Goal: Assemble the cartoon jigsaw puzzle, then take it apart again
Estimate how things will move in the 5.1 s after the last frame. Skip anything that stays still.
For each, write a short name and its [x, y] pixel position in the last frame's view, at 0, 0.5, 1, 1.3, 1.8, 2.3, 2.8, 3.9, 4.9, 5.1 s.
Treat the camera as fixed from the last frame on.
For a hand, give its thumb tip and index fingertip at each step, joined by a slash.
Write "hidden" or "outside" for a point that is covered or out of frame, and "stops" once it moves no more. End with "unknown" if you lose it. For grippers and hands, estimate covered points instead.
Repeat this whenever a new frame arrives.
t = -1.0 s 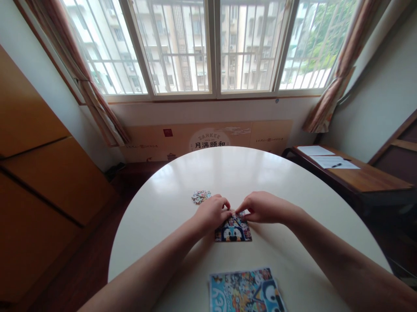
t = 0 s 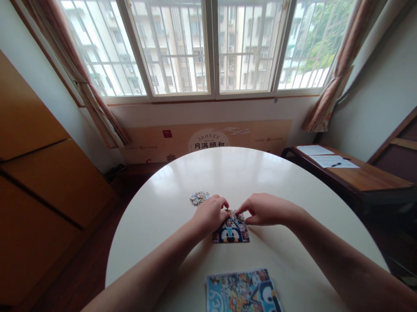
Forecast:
small jigsaw piece: hidden [229, 212] [222, 203] [201, 187] [200, 190] hidden hidden hidden hidden hidden
small jigsaw piece: hidden hidden hidden hidden hidden hidden hidden [232, 212] [230, 205] [213, 189]
left hand: [228, 214]/[228, 210] [227, 214]/[229, 211] [219, 202]/[223, 202] [199, 188]/[200, 184] [199, 189]/[200, 188] [202, 189]/[204, 189] [230, 211]/[230, 207] [232, 217]/[230, 212] [227, 206]/[228, 208] [210, 190]/[212, 194]
right hand: [247, 222]/[236, 220] [246, 223]/[236, 221] [246, 223]/[235, 220] [247, 224]/[236, 221] [248, 224]/[234, 219] [247, 224]/[233, 220] [243, 210]/[237, 210] [243, 216]/[236, 211] [244, 215]/[241, 213] [244, 216]/[241, 214]

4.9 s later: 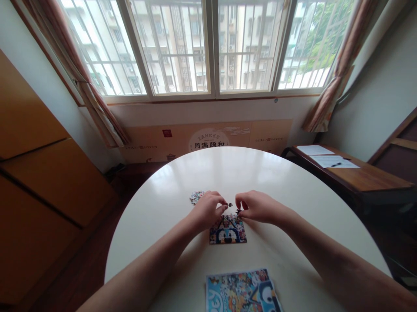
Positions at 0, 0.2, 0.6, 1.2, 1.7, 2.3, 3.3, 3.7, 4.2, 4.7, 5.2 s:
small jigsaw piece: [230, 205] [213, 188] [197, 194] hidden hidden hidden hidden hidden hidden hidden hidden
small jigsaw piece: [238, 211] [238, 212] [237, 213] [237, 198] [229, 201] [226, 202] hidden hidden hidden hidden hidden
left hand: [226, 206]/[228, 208] [209, 190]/[211, 194] [198, 194]/[195, 199] [194, 194]/[193, 198] [223, 202]/[224, 196] [225, 206]/[226, 200] [204, 196]/[207, 194] [205, 190]/[207, 191] [215, 220]/[216, 217] [215, 223]/[215, 224] [213, 220]/[215, 220]
right hand: [243, 215]/[240, 212] [243, 216]/[241, 213] [242, 214]/[239, 214] [237, 198]/[235, 194] [231, 200]/[228, 192] [229, 199]/[226, 188] [244, 192]/[238, 187] [244, 194]/[238, 190] [237, 215]/[229, 219] [231, 228]/[221, 227] [231, 229]/[222, 228]

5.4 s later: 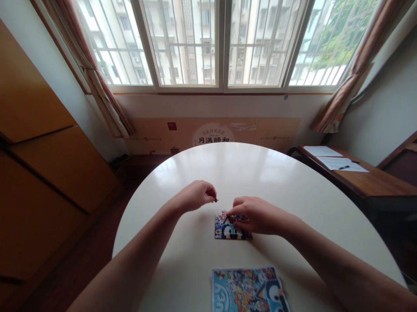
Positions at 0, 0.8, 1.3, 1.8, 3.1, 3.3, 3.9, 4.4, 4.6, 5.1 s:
partly assembled cartoon jigsaw puzzle: [231, 228] [231, 227] [232, 223] [232, 222] [229, 220] [229, 220] [230, 221] [229, 222] [227, 221] [225, 222]
small jigsaw piece: hidden hidden hidden hidden hidden hidden [229, 207] [206, 183] [202, 187] hidden
left hand: [213, 201]/[215, 201] [201, 181]/[203, 182] [225, 211]/[228, 210] [225, 210]/[226, 207] [211, 189]/[213, 190] [224, 205]/[227, 203] [225, 209]/[228, 209] [203, 185]/[205, 186] [200, 186]/[201, 186] [216, 192]/[217, 194]
right hand: [237, 224]/[226, 221] [236, 224]/[228, 220] [237, 220]/[233, 214] [237, 218]/[234, 213] [238, 221]/[234, 216] [240, 218]/[236, 213] [241, 218]/[236, 215] [239, 219]/[234, 214] [236, 218]/[230, 212] [239, 221]/[233, 214]

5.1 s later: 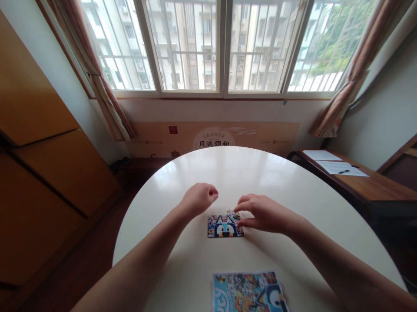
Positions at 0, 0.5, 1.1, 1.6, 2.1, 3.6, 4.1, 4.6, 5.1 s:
small jigsaw piece: hidden [230, 212] [231, 212] [213, 188] [205, 190] hidden hidden hidden hidden
small jigsaw piece: hidden hidden hidden [234, 214] [234, 214] [238, 211] [234, 206] [227, 206] [222, 207]
left hand: [216, 196]/[217, 198] [228, 213]/[230, 213] [228, 215]/[230, 212] [211, 190]/[213, 190] [203, 189]/[206, 190] [212, 224]/[212, 220] [217, 220]/[217, 216] [205, 185]/[199, 192] [216, 210]/[226, 210]
right hand: [240, 225]/[234, 217] [241, 227]/[235, 221] [242, 226]/[235, 220] [241, 226]/[236, 221] [241, 227]/[236, 221] [241, 213]/[240, 215] [239, 201]/[236, 200] [233, 203]/[227, 201] [240, 193]/[235, 204]

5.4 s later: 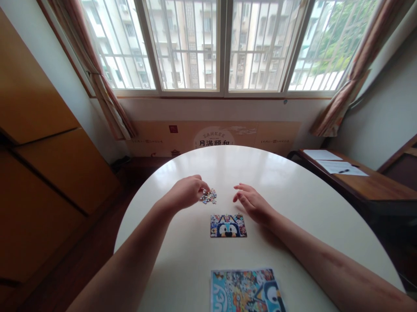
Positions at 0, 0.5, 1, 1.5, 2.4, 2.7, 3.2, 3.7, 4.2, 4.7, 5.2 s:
small jigsaw piece: hidden hidden [215, 214] [216, 213] [217, 211] [205, 189] hidden hidden hidden hidden hidden
small jigsaw piece: hidden hidden hidden hidden [222, 213] [222, 213] [222, 213] [221, 212] [224, 213] [209, 189] hidden
left hand: [205, 193]/[211, 194] [208, 200]/[214, 203] [215, 217]/[217, 217] [217, 217]/[219, 216] [213, 210]/[217, 212] [204, 191]/[206, 192] [200, 184]/[201, 184] [219, 211]/[219, 211] [219, 214]/[222, 215] [206, 189]/[205, 193] [204, 184]/[205, 186]
right hand: [238, 194]/[234, 204] [227, 219]/[224, 220] [225, 231]/[219, 223] [226, 229]/[219, 222] [226, 231]/[219, 223] [225, 231]/[220, 223] [229, 218]/[228, 219] [233, 213]/[235, 219] [233, 214]/[235, 220] [233, 215]/[233, 220] [234, 217]/[227, 216]

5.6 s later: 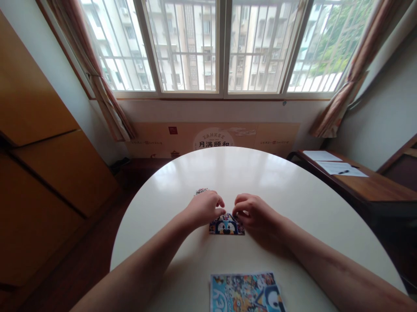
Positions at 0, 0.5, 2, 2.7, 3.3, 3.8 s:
small jigsaw piece: hidden hidden [226, 214] [225, 214] [230, 216] [201, 190]
left hand: [224, 211]/[224, 209] [225, 217]/[227, 214] [213, 195]/[215, 197] [223, 217]/[225, 215] [225, 216]/[227, 217] [200, 190]/[200, 190]

